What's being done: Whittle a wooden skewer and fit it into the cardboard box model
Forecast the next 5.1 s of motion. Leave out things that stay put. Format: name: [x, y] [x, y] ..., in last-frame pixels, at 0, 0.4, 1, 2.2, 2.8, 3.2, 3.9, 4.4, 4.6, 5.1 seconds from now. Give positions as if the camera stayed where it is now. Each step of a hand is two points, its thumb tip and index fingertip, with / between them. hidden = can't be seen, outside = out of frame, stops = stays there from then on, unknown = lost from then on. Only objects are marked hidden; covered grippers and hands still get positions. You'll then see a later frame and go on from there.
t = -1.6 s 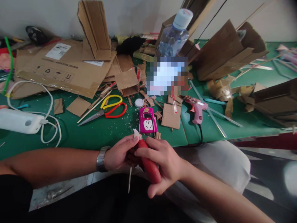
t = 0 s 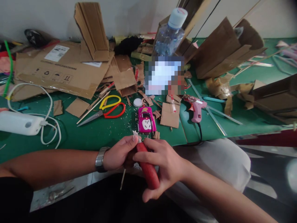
red-handled craft knife: [147, 165] [147, 165] [145, 160] [144, 156] [146, 156] [146, 156] [146, 156] [146, 155] [145, 156] [144, 159]
wooden skewer: [127, 164] [126, 164] [127, 162] [129, 167] [130, 175] [133, 179] stops
left hand: [139, 134]/[138, 148] [140, 134]/[140, 148] [139, 131]/[138, 144] [137, 133]/[138, 144] [135, 145]/[133, 150] [136, 149]/[134, 154] [137, 154]/[133, 161] stops
right hand: [141, 207]/[135, 160] [143, 207]/[135, 160] [139, 198]/[134, 156] [137, 188]/[133, 151] [149, 175]/[135, 151] [146, 166]/[135, 154] [146, 165]/[135, 153] [144, 162]/[135, 153] [141, 164]/[134, 155] [140, 168]/[134, 155]

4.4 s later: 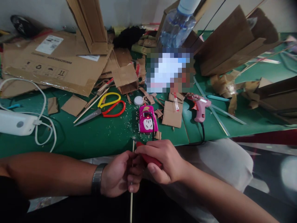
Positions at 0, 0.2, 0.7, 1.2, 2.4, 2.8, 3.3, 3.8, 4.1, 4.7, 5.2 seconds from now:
right hand: [146, 167]/[136, 155] [143, 168]/[135, 157] [141, 172]/[135, 157] [146, 173]/[135, 156] [146, 174]/[136, 156] [143, 173]/[134, 156] [142, 173]/[135, 156] [151, 178]/[138, 157] [149, 177]/[136, 158] [144, 173]/[135, 157] [153, 176]/[138, 156]

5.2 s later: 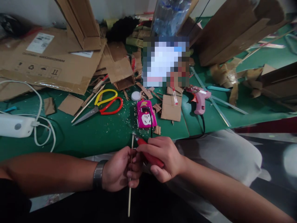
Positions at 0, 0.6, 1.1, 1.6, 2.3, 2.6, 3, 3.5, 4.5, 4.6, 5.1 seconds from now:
red-handled craft knife: [149, 156] [147, 156] [150, 156] [148, 154] [146, 159] [145, 159] [143, 158] [145, 156] [144, 157] [144, 157] [143, 153]
right hand: [152, 170]/[137, 152] [146, 167]/[136, 151] [152, 182]/[138, 151] [138, 162]/[134, 143] [140, 185]/[134, 159] [141, 172]/[133, 161] [139, 167]/[133, 162] [141, 165]/[133, 160] [142, 168]/[131, 160] [141, 168]/[131, 160] [140, 164]/[134, 158]

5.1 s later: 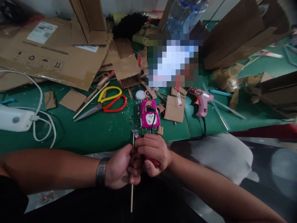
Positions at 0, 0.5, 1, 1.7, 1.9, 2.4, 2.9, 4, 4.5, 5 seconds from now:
right hand: [144, 163]/[137, 157] [150, 171]/[139, 163] [147, 170]/[137, 161] [147, 167]/[138, 159] [145, 162]/[139, 157] [147, 165]/[138, 159] [151, 167]/[141, 160] [146, 164]/[139, 159] [152, 164]/[141, 158] [150, 164]/[142, 159]

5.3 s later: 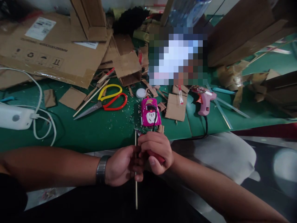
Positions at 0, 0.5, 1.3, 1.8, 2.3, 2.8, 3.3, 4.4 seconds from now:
left hand: [141, 149]/[140, 156] [139, 149]/[140, 155] [141, 149]/[142, 155] [146, 149]/[146, 154] [149, 150]/[147, 156] [148, 149]/[147, 155] [150, 154]/[149, 159] [146, 145]/[141, 154]
right hand: [149, 160]/[142, 156] [152, 165]/[143, 159] [151, 164]/[143, 159] [148, 167]/[143, 160] [144, 165]/[139, 158] [147, 164]/[140, 158] [145, 162]/[139, 156] [154, 165]/[145, 158]

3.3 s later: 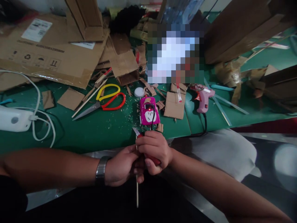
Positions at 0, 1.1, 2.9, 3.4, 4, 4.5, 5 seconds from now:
red-handled craft knife: [147, 152] [152, 151] [158, 147] [161, 146] [154, 144] [149, 148] [149, 150]
wooden skewer: [137, 172] [136, 168] [136, 167] [133, 151] [132, 140] [132, 149] [131, 151]
left hand: [149, 152]/[149, 157] [145, 144]/[141, 153] [144, 144]/[146, 157] [140, 128]/[142, 138] [138, 120]/[138, 127] [141, 128]/[139, 140] [142, 132]/[138, 148]
right hand: [144, 161]/[139, 155] [153, 163]/[144, 156] [165, 159]/[149, 151] [162, 169]/[151, 153] [152, 161]/[145, 154] [147, 168]/[142, 165] [145, 168]/[143, 166]

